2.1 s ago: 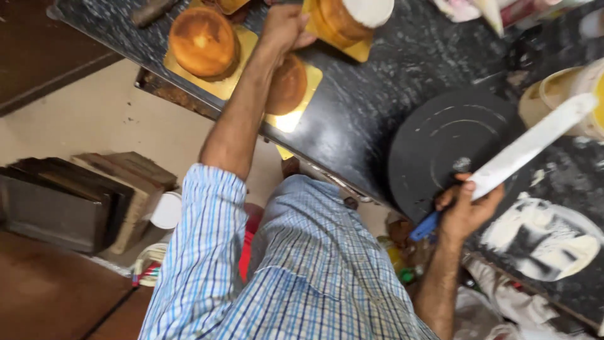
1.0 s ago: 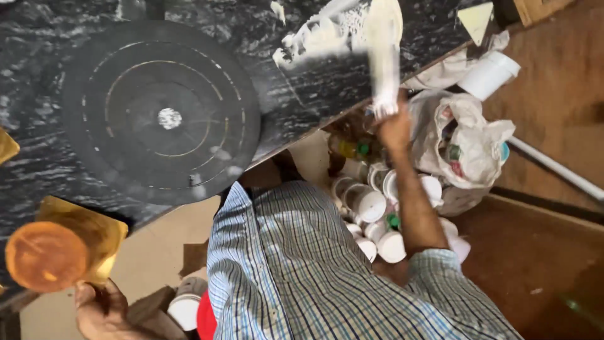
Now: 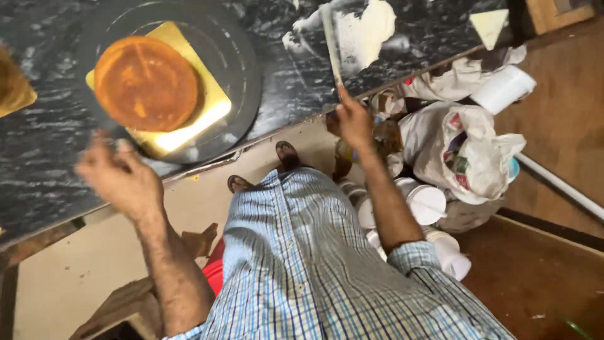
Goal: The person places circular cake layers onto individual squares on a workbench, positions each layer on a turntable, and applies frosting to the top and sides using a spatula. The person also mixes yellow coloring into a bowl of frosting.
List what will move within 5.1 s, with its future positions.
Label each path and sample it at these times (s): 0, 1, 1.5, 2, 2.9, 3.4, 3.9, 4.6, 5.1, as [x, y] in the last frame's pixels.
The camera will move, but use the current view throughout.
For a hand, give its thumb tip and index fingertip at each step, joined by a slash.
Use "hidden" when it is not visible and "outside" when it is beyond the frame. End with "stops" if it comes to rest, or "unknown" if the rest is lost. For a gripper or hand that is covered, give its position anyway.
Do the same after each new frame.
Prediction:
blue-handled icing spatula: [335, 66] [373, 70] [365, 99] [200, 92] [251, 76] [249, 82] [238, 99] [206, 120] [323, 82]
black cake turntable: [170, 76] [170, 76] [168, 75] [130, 117] [163, 91] [171, 86] [181, 85] [165, 98] [153, 106]
left hand: [125, 147]/[100, 133] [123, 130]/[67, 126] [161, 129]/[140, 109] [153, 150]/[110, 148] [234, 152]/[225, 138] [225, 144]/[214, 130] [209, 137]/[198, 131] [200, 140]/[203, 135] [203, 152]/[206, 144]
right hand: [343, 111]/[347, 90] [374, 126]/[380, 100] [370, 125]/[368, 113] [247, 117]/[221, 99] [292, 122]/[276, 98] [291, 128]/[277, 104] [281, 141]/[264, 118] [258, 156]/[240, 132] [335, 107]/[336, 109]

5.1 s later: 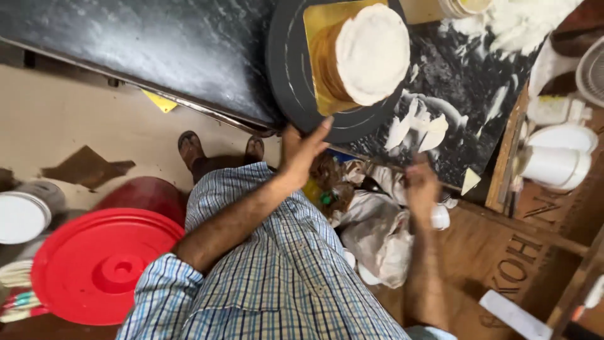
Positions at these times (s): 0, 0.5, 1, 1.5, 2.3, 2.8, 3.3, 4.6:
blue-handled icing spatula: [417, 142] [399, 63] [415, 93] [469, 130] [380, 104] [361, 110] [428, 88] [358, 104]
black cake turntable: [338, 61] [344, 72] [351, 66] [335, 69] [328, 62] [331, 61] [333, 62] [343, 94]
left hand: [325, 122]/[317, 115] [305, 101]/[293, 99] [301, 91]/[286, 84] [291, 69]/[283, 64] [292, 42]/[285, 36] [329, 134]/[310, 114] [297, 92]/[273, 80] outside
right hand: [412, 163]/[408, 165] [458, 91]/[426, 70] [464, 113]/[432, 91] [456, 172]/[470, 154] [385, 147]/[389, 124] [358, 163]/[364, 139] [402, 110]/[429, 98] [333, 119]/[357, 111]

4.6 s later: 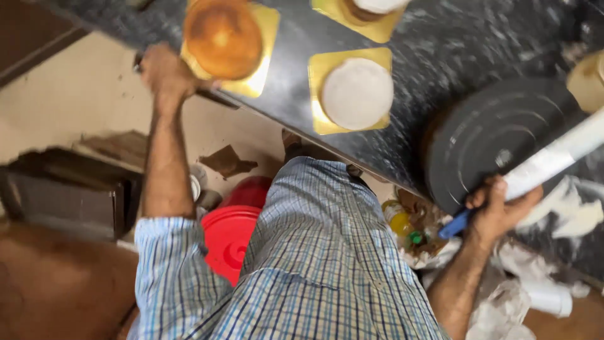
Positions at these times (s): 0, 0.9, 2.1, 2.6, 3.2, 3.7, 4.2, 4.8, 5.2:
blue-handled icing spatula: [533, 170] [570, 228] [544, 207] [537, 221] [563, 203] [560, 195] [563, 203] [514, 210] [506, 243]
black cake turntable: [505, 151] [456, 115] [490, 137] [470, 134] [470, 128] [471, 132] [471, 134] [476, 143] [493, 149]
round cake on gold board: [225, 42] [370, 147] [545, 168] stops
left hand: [217, 86]/[164, 56] [321, 168]/[313, 155] [470, 200]/[452, 177] [450, 200]/[428, 185] [445, 185]/[426, 171] [446, 173]/[425, 152] [441, 163]/[430, 147] [456, 182]/[448, 173] [462, 191]/[448, 184]
right hand: [499, 179]/[527, 174] [545, 263]/[558, 252] [534, 251]/[547, 229] [525, 244]/[538, 222] [545, 244]/[564, 225] [540, 228]/[565, 210] [544, 239]/[562, 222] [498, 249]/[516, 230] [498, 275]/[503, 270]

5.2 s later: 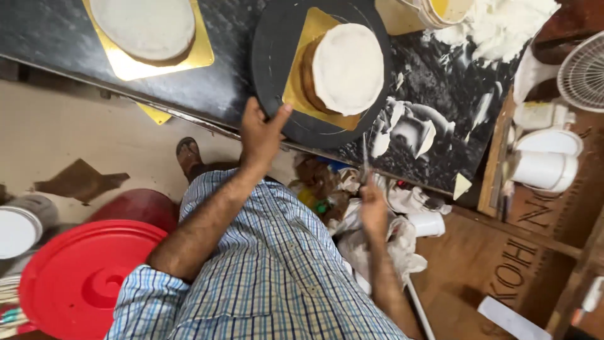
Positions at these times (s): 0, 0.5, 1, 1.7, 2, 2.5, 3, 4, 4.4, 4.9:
blue-handled icing spatula: [366, 162] [393, 65] [383, 79] [414, 121] [395, 166] [363, 83] [369, 108] [412, 115] [440, 151] [444, 188]
black cake turntable: [323, 71] [323, 70] [328, 64] [301, 63] [314, 60] [307, 59] [314, 64] [323, 74] [327, 82] [290, 68]
left hand: [288, 107]/[277, 106] [306, 118]/[301, 116] [269, 88]/[270, 96] [258, 81]/[248, 76] [268, 54]/[259, 48] [259, 34]/[248, 34] [276, 90]/[266, 83] [253, 83]/[237, 77] [302, 127]/[292, 115] [264, 118]/[261, 113]
right hand: [366, 192]/[371, 187] [446, 94]/[418, 71] [448, 100]/[397, 83] [409, 153]/[412, 157] [383, 198]/[396, 176] [377, 131]/[375, 109] [375, 160]/[378, 138] [434, 123]/[399, 109] [460, 161]/[437, 146] [427, 221]/[431, 214]

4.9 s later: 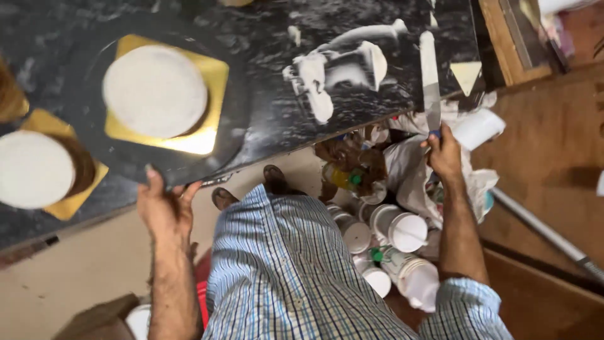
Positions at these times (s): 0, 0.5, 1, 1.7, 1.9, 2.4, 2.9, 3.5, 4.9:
blue-handled icing spatula: [431, 90] [332, 97] [289, 88] [326, 85] [318, 103] [420, 36] [344, 89] outside [343, 99]
black cake turntable: [159, 102] [110, 115] [144, 88] [124, 95] stops
round cake on gold board: [159, 93] [140, 82] stops
left hand: [146, 167]/[155, 160] [147, 224]/[140, 218] [226, 176]/[204, 173] [217, 168]/[198, 151] [220, 173]/[199, 155] [215, 175]/[205, 163] [213, 174]/[199, 160] [210, 167]/[196, 162] [196, 191]/[172, 177]
right hand: [431, 137]/[436, 125] [359, 136]/[358, 130] [305, 128]/[310, 107] [339, 133]/[343, 110] [327, 151]/[327, 130] [406, 71]/[416, 61] [373, 142]/[372, 119] [430, 45]/[442, 19] [337, 155]/[338, 129]

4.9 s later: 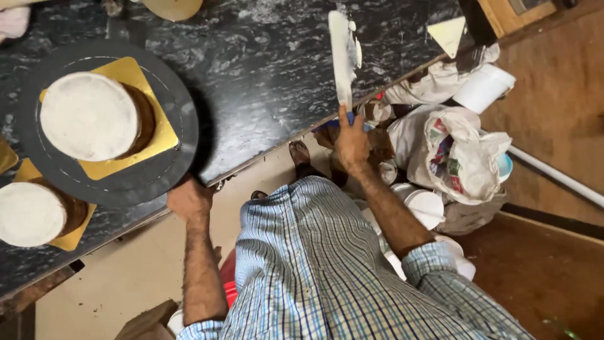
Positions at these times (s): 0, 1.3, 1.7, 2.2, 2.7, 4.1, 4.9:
blue-handled icing spatula: [343, 71] [329, 37] outside outside outside outside [356, 67]
left hand: [214, 184]/[190, 174] [223, 174]/[197, 167] [209, 168]/[194, 163] [229, 157]/[207, 149] [232, 152]/[217, 139] [237, 171]/[224, 164] [249, 166]/[219, 153]
right hand: [346, 130]/[343, 103] [353, 86]/[354, 77] [405, 52]/[408, 30] outside outside outside [372, 102]/[365, 81]

